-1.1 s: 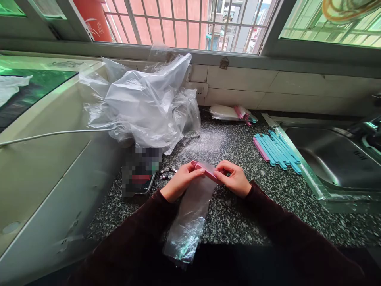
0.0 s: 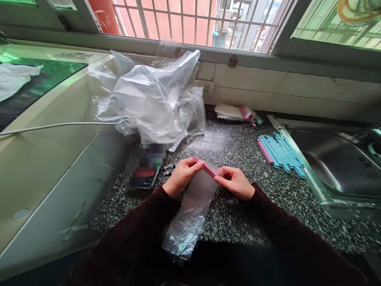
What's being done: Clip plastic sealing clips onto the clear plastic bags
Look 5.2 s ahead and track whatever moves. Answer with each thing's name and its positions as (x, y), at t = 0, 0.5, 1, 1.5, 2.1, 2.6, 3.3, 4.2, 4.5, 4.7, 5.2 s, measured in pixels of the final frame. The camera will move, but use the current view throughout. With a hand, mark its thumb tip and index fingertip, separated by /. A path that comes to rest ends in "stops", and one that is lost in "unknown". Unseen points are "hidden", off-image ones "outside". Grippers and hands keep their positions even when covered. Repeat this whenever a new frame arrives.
pink sealing clip: (208, 169) (209, 161) (219, 153) (212, 161) (213, 169) (213, 165) (207, 160) (241, 128) (253, 103) (254, 101) (248, 113)
clear plastic bag: (191, 210) (200, 201) (208, 191) (201, 196) (199, 212) (205, 205) (204, 192) (224, 141) (232, 107) (235, 100) (230, 112)
left hand: (205, 162)/(204, 168) (207, 164)/(209, 168) (216, 179)/(218, 181) (209, 169)/(208, 175) (215, 171)/(215, 173) (211, 166)/(211, 167) (202, 158)/(202, 159) (214, 151)/(215, 148) (217, 107)/(215, 100) (226, 106)/(220, 91) (225, 126)/(222, 115)
right hand: (212, 178)/(217, 181) (220, 170)/(224, 174) (230, 162)/(235, 169) (224, 169)/(228, 172) (216, 169)/(217, 171) (220, 165)/(220, 164) (220, 168)/(219, 163) (249, 134)/(249, 135) (255, 109)/(257, 113) (255, 104)/(255, 110) (245, 117)/(249, 116)

